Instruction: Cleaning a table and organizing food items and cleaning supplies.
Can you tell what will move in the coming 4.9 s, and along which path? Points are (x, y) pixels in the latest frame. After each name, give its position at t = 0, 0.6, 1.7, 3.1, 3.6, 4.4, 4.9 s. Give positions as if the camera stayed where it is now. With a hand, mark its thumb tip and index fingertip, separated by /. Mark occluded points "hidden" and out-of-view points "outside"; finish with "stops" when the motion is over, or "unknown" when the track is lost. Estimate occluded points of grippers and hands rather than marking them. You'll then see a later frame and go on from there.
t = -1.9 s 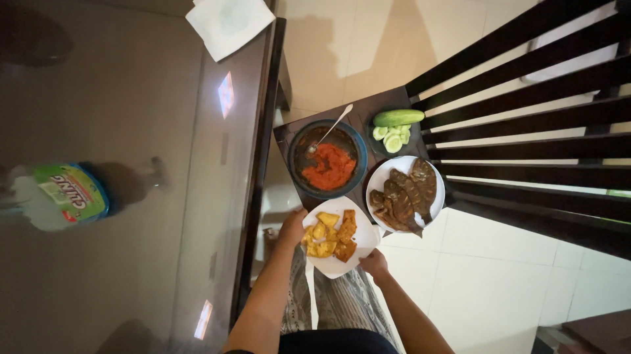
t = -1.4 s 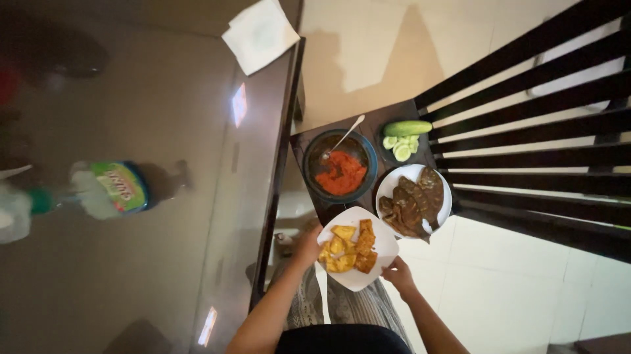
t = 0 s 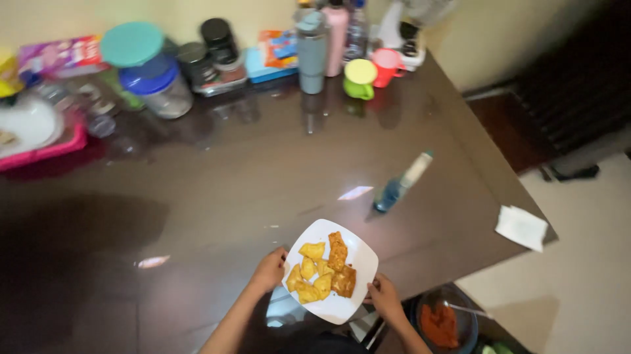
square white plate of fried tofu and tempeh: (329, 271) (256, 228) (207, 180) stops
blue-rimmed bowl of red sambal with spoon: (446, 321) (446, 321) (446, 321) (446, 321) (442, 279) (423, 289) (414, 293)
left hand: (282, 267)/(287, 260) (212, 248)/(206, 239) (305, 230)/(310, 222) (418, 243)/(415, 238) (451, 243)/(446, 241) (411, 251)/(404, 252) (405, 253)/(398, 253)
right hand: (367, 283)/(365, 275) (297, 227)/(294, 225) (416, 247)/(427, 241) (415, 318)/(417, 315) (426, 314)/(436, 312) (434, 326)/(428, 320) (432, 322)/(431, 314)

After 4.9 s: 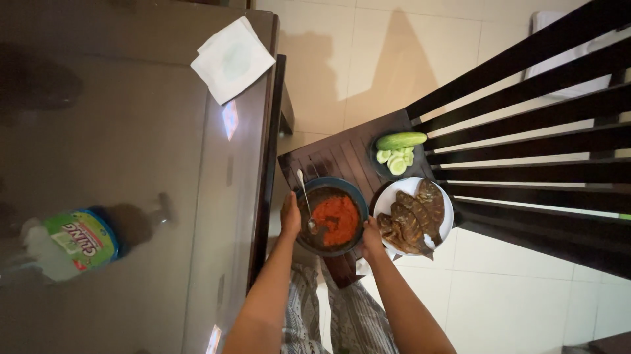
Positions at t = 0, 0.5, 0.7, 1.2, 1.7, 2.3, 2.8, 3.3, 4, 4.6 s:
blue-rimmed bowl of red sambal with spoon: (330, 216) (342, 242) (355, 268) (334, 301) outside outside (140, 346) (93, 335) (21, 317) outside
left hand: (292, 191)/(291, 190) (298, 212)/(301, 208) (306, 231)/(315, 230) (271, 256)/(277, 245) outside/(173, 346) outside outside outside outside outside
right hand: (365, 219)/(360, 211) (381, 244)/(380, 232) (399, 259)/(393, 251) (394, 271)/(389, 255) (291, 287)/(283, 275) (240, 305)/(234, 298) (205, 289)/(197, 287) (164, 281)/(156, 284) (92, 268)/(86, 267) unknown

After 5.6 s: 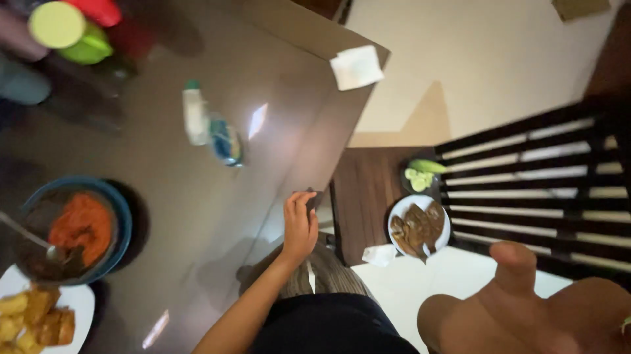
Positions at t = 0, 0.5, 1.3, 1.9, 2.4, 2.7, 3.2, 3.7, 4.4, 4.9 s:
small glass plate of cucumber: (421, 175) (421, 175) (421, 175) (407, 129) (394, 132) (395, 144) (348, 181) (237, 224) (139, 324) outside
round white plate of fried fish: (419, 226) (419, 226) (426, 189) (427, 180) (425, 189) (435, 198) (408, 231) (342, 241) (233, 257) (181, 280)
left hand: (311, 212)/(310, 195) (351, 193)/(358, 181) (380, 163)/(378, 156) (397, 142)/(389, 129) (382, 146)/(374, 133) (377, 160)/(365, 145) (324, 197)/(314, 179) (229, 254)/(210, 237) (154, 347)/(136, 337) outside

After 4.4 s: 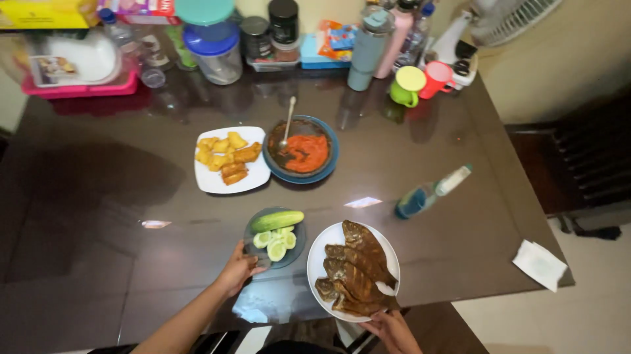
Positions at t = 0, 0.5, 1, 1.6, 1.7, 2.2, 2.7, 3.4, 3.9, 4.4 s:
small glass plate of cucumber: (275, 237) (238, 225) (222, 218) (215, 206) (215, 206) (212, 207) (204, 210) stops
round white plate of fried fish: (353, 270) (321, 244) (301, 234) (286, 231) (283, 229) (277, 225) stops
folded white paper towel: (539, 265) (539, 265) (539, 265) (539, 265) (539, 265) (539, 265) (539, 265) (539, 265) (539, 265) (525, 266)
left hand: (256, 258)/(251, 239) (224, 248)/(223, 231) (208, 239)/(206, 222) (203, 230)/(198, 216) (203, 230)/(198, 216) (199, 231)/(194, 216) (201, 236)/(180, 228) (290, 231)/(291, 215) (358, 251)/(370, 241) (365, 227)/(369, 207)
right hand: (376, 315)/(378, 302) (344, 280)/(341, 269) (315, 274)/(316, 267) (290, 271)/(284, 281) (283, 271)/(275, 280) (273, 274)/(267, 286) (316, 265)/(307, 273) (419, 286)/(423, 278) (420, 309)/(419, 298) (508, 270)/(533, 260)

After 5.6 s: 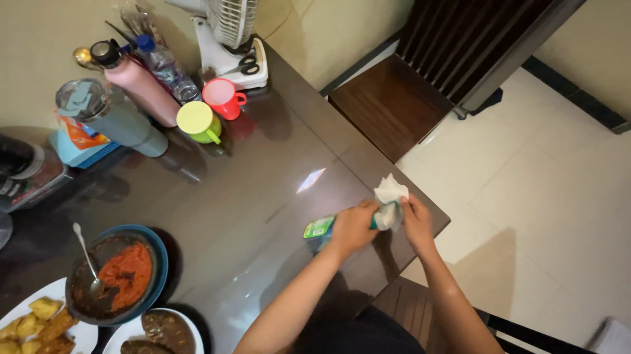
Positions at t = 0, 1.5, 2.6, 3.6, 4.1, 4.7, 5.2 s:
spray bottle of blue cleaner: (350, 224) (260, 207) (209, 183) (208, 174) stops
folded white paper towel: (391, 193) (324, 217) (272, 222) (325, 182) (281, 241) (381, 182) (283, 267)
left hand: (376, 229)/(378, 209) (268, 193)/(260, 190) (211, 165)/(197, 163) (226, 235)/(207, 222) (222, 236)/(206, 223) stops
right hand: (402, 198)/(395, 197) (329, 237)/(323, 223) (286, 250)/(276, 229) (327, 208)/(323, 186) (292, 277)/(287, 245) (369, 206)/(373, 182) (300, 301)/(288, 278)

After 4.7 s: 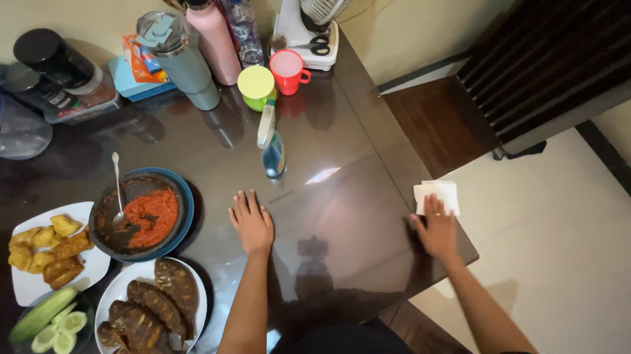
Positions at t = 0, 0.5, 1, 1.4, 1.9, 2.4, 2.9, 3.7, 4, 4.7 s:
folded white paper towel: (436, 199) (318, 254) (435, 211) (328, 272) (375, 248) (348, 208) (321, 174) (330, 123) (288, 211) (363, 138)
left hand: (262, 208)/(250, 191) (259, 206)/(248, 189) (259, 206)/(247, 190) (256, 205)/(244, 188) (255, 204)/(242, 189) (254, 205)/(242, 188) (253, 204)/(241, 188) (250, 204)/(237, 188) stops
right hand: (413, 219)/(423, 196) (324, 291)/(318, 266) (409, 230)/(422, 209) (338, 289)/(331, 283) (375, 268)/(379, 246) (339, 235)/(347, 205) (318, 203)/(320, 173) (323, 143)/(327, 123) (297, 238)/(290, 209) (352, 160)/(360, 137)

